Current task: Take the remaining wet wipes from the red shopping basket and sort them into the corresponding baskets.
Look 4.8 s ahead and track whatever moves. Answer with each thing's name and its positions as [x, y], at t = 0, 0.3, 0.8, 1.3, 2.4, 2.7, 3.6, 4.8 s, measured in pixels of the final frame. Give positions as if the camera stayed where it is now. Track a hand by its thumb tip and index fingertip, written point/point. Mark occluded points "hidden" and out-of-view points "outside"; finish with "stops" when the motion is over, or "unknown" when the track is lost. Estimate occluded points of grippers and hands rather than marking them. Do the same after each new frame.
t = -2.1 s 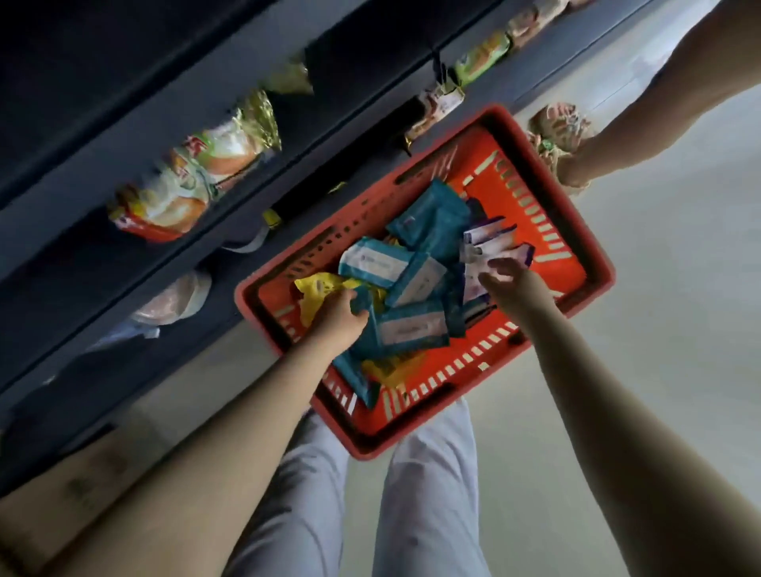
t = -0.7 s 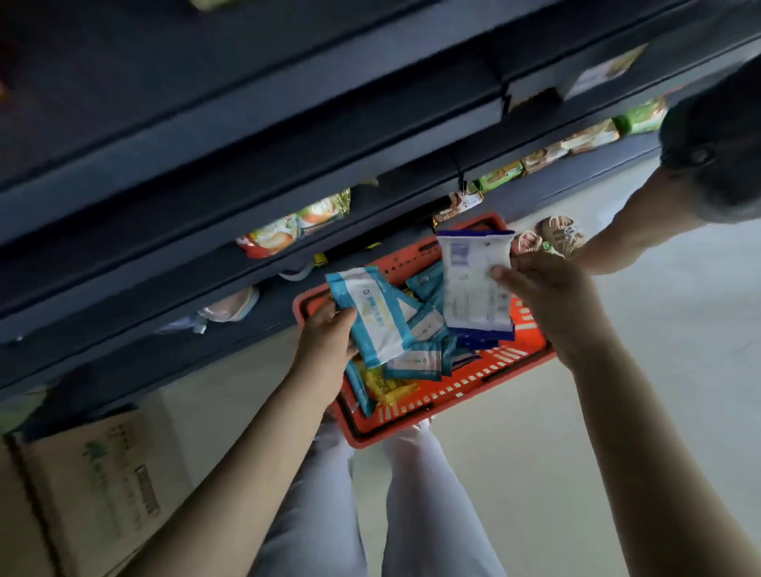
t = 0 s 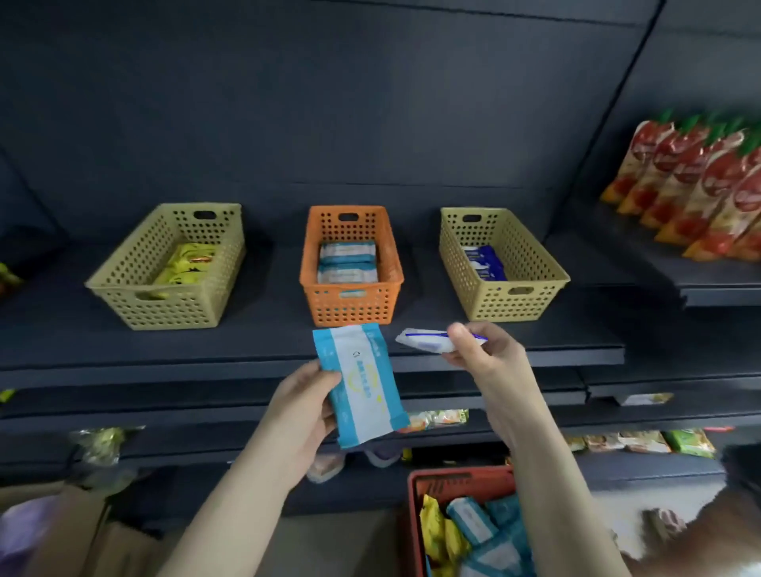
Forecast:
teal and white wet wipe pack: [360, 383] [256, 335] [328, 238] [416, 220] [415, 223] [394, 211] [349, 218] [341, 268]
dark blue and white alcohol wipe pack: [438, 341] [332, 311] [401, 259] [509, 230] [476, 256] [475, 252] [483, 252] [483, 252]
left hand: [337, 373]/[352, 360] [235, 321]/[250, 308] [323, 217]/[327, 214] [413, 203]/[412, 206] [402, 203]/[403, 206] [379, 197]/[380, 198] [321, 211]/[316, 199] [316, 225]/[306, 212]
right hand: [447, 321]/[448, 340] [346, 311]/[363, 306] [417, 252]/[420, 249] [506, 225]/[509, 222] [495, 239]/[501, 262] [480, 240]/[481, 247] [367, 222]/[375, 223] [348, 264]/[356, 250]

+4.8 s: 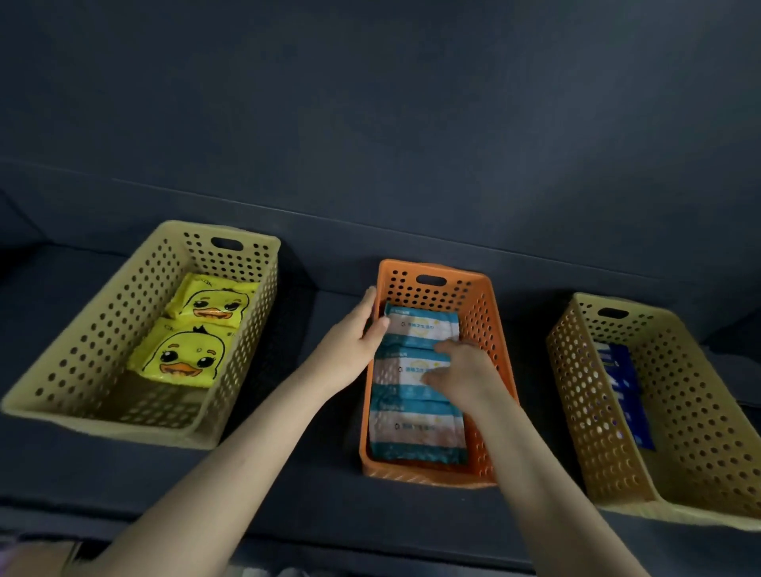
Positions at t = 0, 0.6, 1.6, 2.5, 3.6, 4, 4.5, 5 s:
teal and white wet wipe pack: hidden hidden outside outside outside outside [535, 441] [580, 360]
dark blue and white alcohol wipe pack: hidden hidden outside outside outside outside [728, 432] [625, 411]
left hand: [390, 316]/[375, 279] [256, 522]/[282, 487] outside outside outside outside [492, 392]/[486, 368] [538, 334]/[533, 330]
right hand: [423, 369]/[435, 338] [451, 541]/[453, 498] outside outside outside outside outside [629, 395]/[610, 377]

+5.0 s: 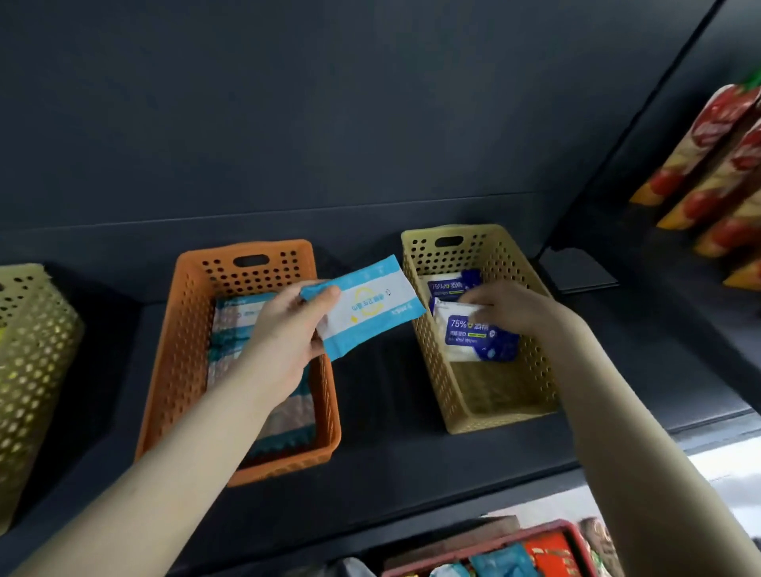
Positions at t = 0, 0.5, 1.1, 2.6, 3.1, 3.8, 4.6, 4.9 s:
teal and white wet wipe pack: [364, 305] [365, 302] [367, 304] [251, 416] [251, 429] [209, 443] stops
left hand: [336, 289]/[336, 284] [334, 286]/[339, 281] [334, 286]/[337, 281] [165, 322]/[176, 292] [162, 321]/[184, 291] [136, 348]/[143, 305] outside outside
right hand: [472, 316]/[457, 304] [465, 340]/[449, 307] [458, 351]/[447, 307] [249, 393]/[248, 388] [248, 412]/[236, 393] [222, 355]/[221, 325] outside outside

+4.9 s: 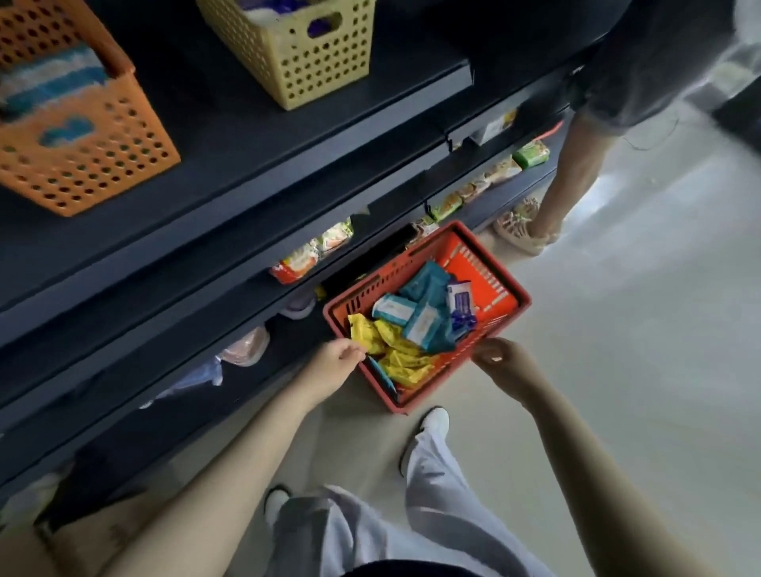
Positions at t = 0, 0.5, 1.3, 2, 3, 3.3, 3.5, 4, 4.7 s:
teal and white wet wipe pack: [395, 309] [395, 309] [393, 315] [414, 285] outside outside outside outside outside
teal and white wet wipe pack: [422, 325] [422, 325] [419, 323] [467, 278] outside outside outside [25, 58] [23, 58]
left hand: [360, 352]/[369, 355] [398, 308]/[379, 310] [387, 317]/[380, 320] [399, 282]/[394, 269] outside outside outside outside outside
right hand: [475, 360]/[470, 356] [442, 312]/[445, 316] [421, 318]/[431, 318] [467, 270]/[458, 264] [37, 134]/[63, 121] outside outside [28, 32]/[42, 9] outside

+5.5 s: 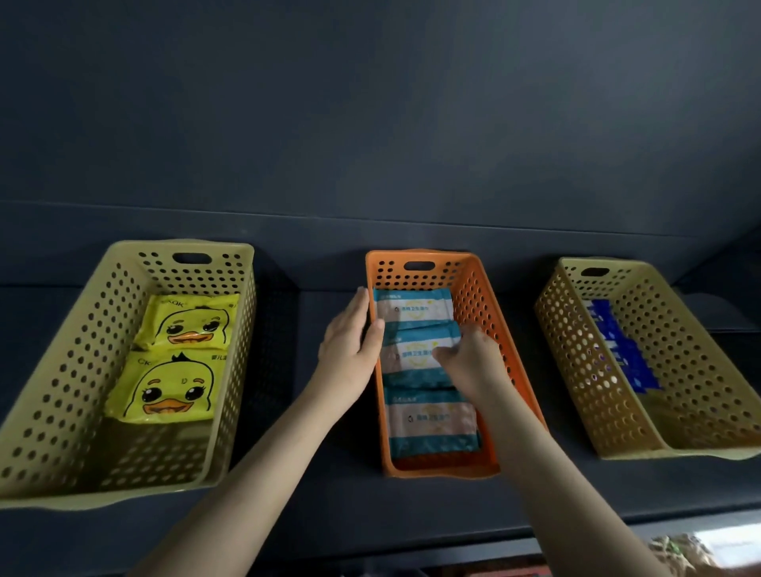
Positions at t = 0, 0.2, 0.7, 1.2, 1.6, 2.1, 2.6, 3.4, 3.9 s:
left hand: [381, 317]/[365, 283] [383, 317]/[368, 283] [391, 319]/[380, 284] [640, 540]/[640, 479] outside outside outside outside outside
right hand: [439, 346]/[451, 335] [426, 355]/[435, 319] [461, 350]/[469, 314] outside outside outside outside outside outside

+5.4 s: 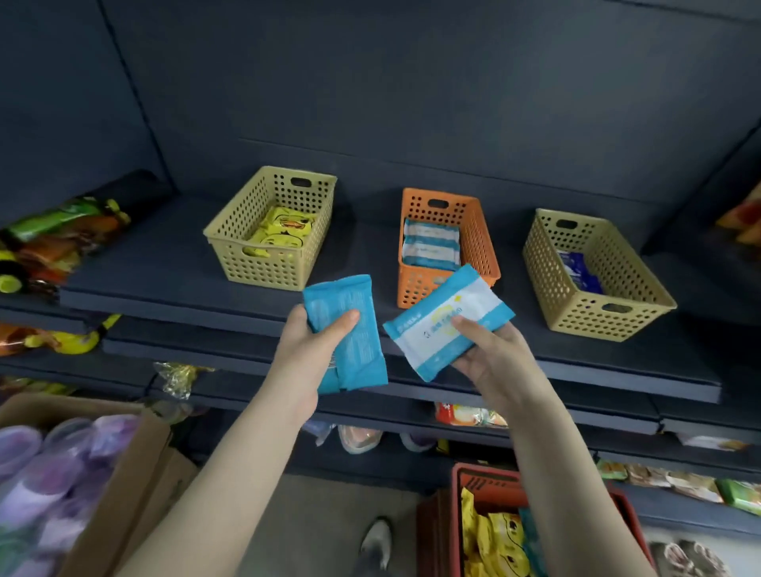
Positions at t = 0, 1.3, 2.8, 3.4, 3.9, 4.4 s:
teal and white wet wipe pack: [346, 333] [377, 220] [452, 199] [436, 209] [431, 218] [430, 222]
teal and white wet wipe pack: [448, 322] [430, 277] stops
left hand: [356, 308]/[340, 305] [375, 195]/[373, 203] [410, 208]/[415, 199] stops
right hand: [456, 313]/[451, 298] [436, 269]/[442, 259] [459, 205]/[473, 207] [432, 211]/[433, 221] [446, 225]/[454, 230] [423, 237]/[429, 225]

